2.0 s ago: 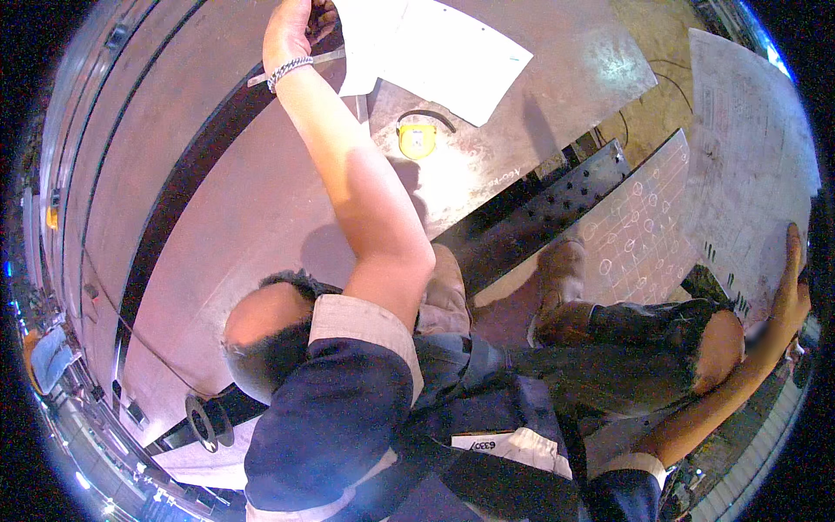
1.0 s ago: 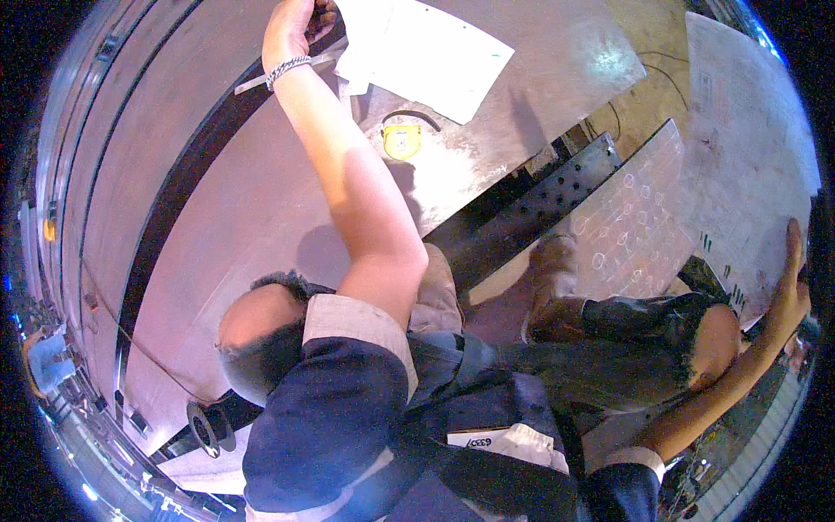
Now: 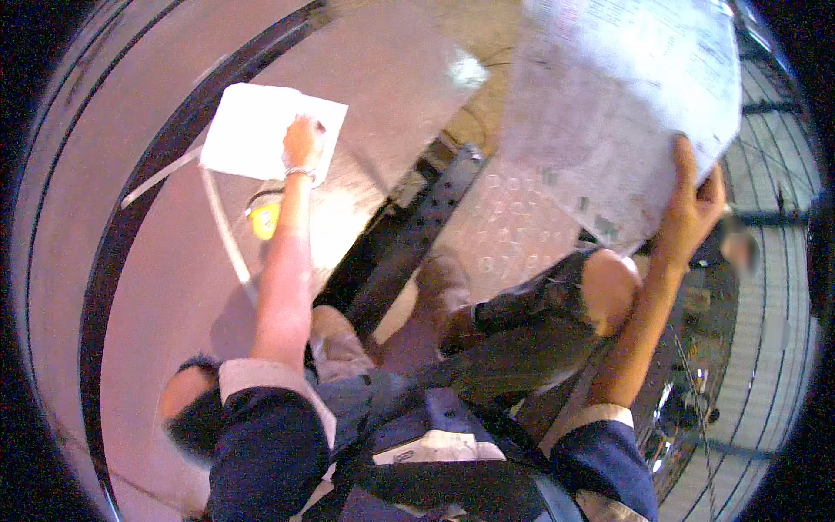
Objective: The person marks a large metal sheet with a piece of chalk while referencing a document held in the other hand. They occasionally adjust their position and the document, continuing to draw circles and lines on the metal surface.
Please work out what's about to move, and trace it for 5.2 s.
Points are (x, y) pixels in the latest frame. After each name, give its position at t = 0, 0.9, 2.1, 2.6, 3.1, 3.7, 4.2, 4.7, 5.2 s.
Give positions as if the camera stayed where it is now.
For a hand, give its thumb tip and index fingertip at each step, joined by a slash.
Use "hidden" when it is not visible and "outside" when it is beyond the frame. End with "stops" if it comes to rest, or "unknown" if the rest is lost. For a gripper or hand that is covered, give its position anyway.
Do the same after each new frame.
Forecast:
smudged drawing sheets with green marks: (620, 111) (615, 103) (587, 98) (580, 96) (575, 107) (562, 93) (562, 94) (560, 97) (594, 83)
left hand: (319, 128)/(321, 126) (541, 81)/(544, 74) (520, 38)/(533, 53) (514, 42)/(526, 51) (508, 42)/(528, 53) (490, 43)/(501, 40) (485, 58)/(486, 55) (485, 58)/(496, 54) (514, 64)/(527, 57)
right hand: (683, 142)/(688, 131) (681, 148)/(680, 141) (674, 137)/(679, 130) (671, 135)/(673, 126) (667, 130)/(661, 127) (644, 117)/(637, 115) (650, 122)/(643, 117) (670, 129)/(674, 130) (513, 154)/(580, 84)

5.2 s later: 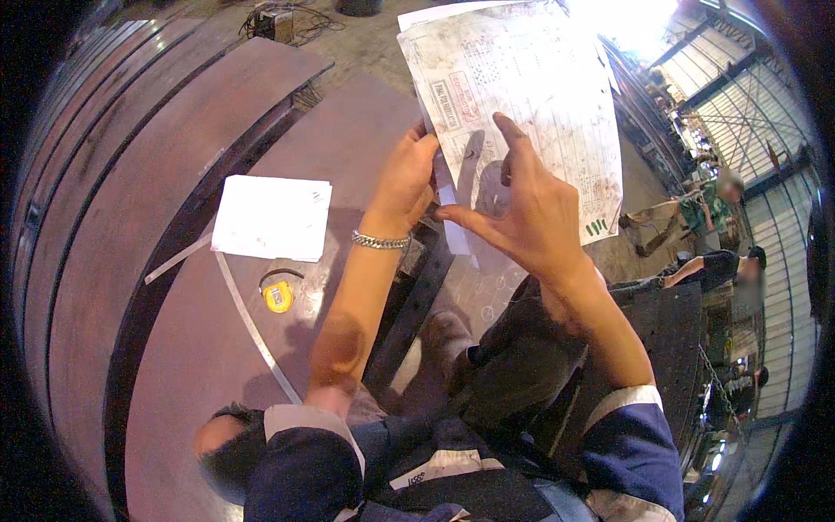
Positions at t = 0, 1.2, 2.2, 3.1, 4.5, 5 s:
smudged drawing sheets with green marks: (528, 117) (479, 119) (472, 98) (479, 130) (481, 123) (477, 140)
left hand: (448, 124)/(462, 113) (430, 110)/(451, 108) (442, 112)/(472, 117) (431, 106)/(469, 101) (418, 102)/(437, 90) (406, 96)/(429, 82)
right hand: (460, 213)/(506, 127) (551, 156)/(556, 133) (487, 192)/(498, 151) (531, 167)/(537, 151) (582, 131)/(591, 129) (574, 141)/(580, 141)

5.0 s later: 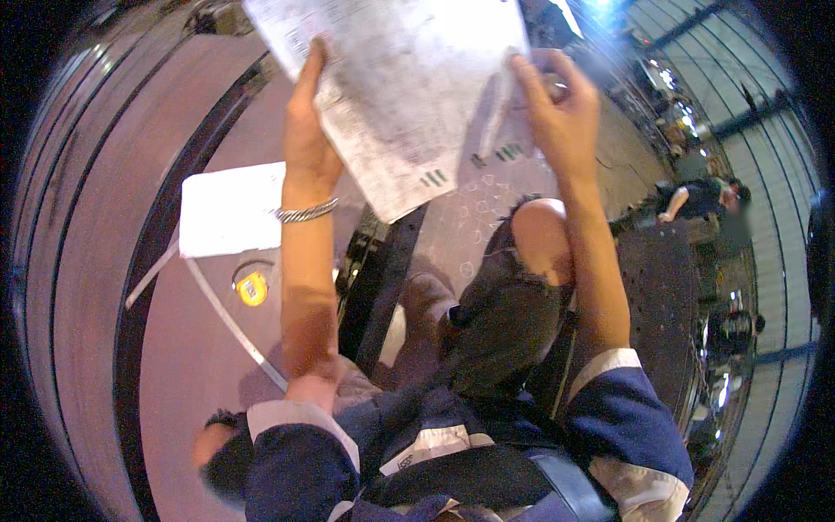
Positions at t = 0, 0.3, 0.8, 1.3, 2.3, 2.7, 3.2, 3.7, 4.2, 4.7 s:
smudged drawing sheets with green marks: (411, 85) (393, 76) (410, 75) (465, 107) (483, 193) (493, 182) (479, 170) (460, 119) (445, 71) (488, 122)
left hand: (324, 56)/(351, 38) (298, 72)/(321, 63) (315, 69)/(332, 59) (351, 68)/(324, 42) (413, 72)/(417, 65) (417, 76)/(416, 60) (408, 68)/(408, 61) (368, 23)/outside (348, 67)/(341, 56) (447, 80)/(443, 45)
right hand: (520, 67)/(530, 69) (472, 74)/(497, 68) (487, 71)/(516, 66) (479, 104)/(488, 79) (464, 126)/(476, 114) (473, 114)/(484, 111) (473, 117)/(484, 115) (497, 97)/(506, 100) (544, 58)/(540, 70) (523, 59)/(549, 18)

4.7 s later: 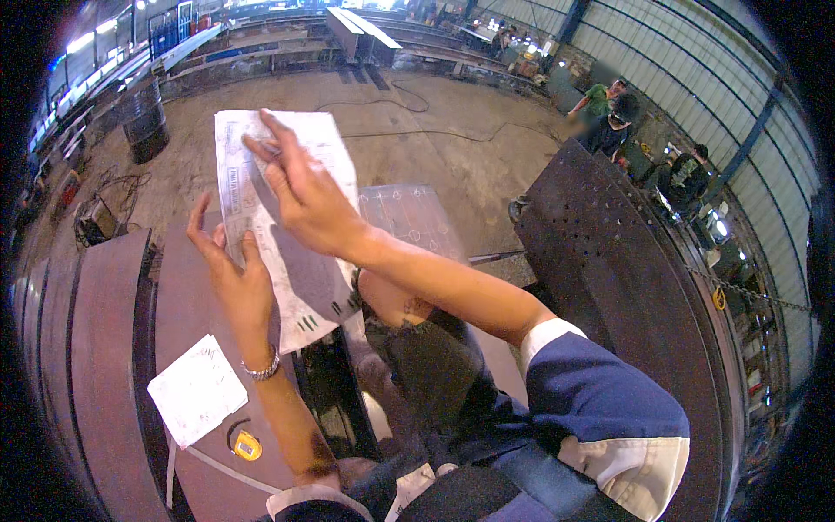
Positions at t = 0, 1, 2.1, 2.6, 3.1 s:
smudged drawing sheets with green marks: (287, 235) (214, 358) (216, 386) stops
left hand: (239, 228)/(221, 204) (187, 361)/(186, 367) (184, 392)/(178, 402) (196, 399)/(189, 406) (199, 401)/(193, 405)
right hand: (272, 172)/(271, 121) (295, 215)/(296, 197) (309, 229)/(306, 221) (305, 238)/(303, 233) (302, 239)/(301, 235)

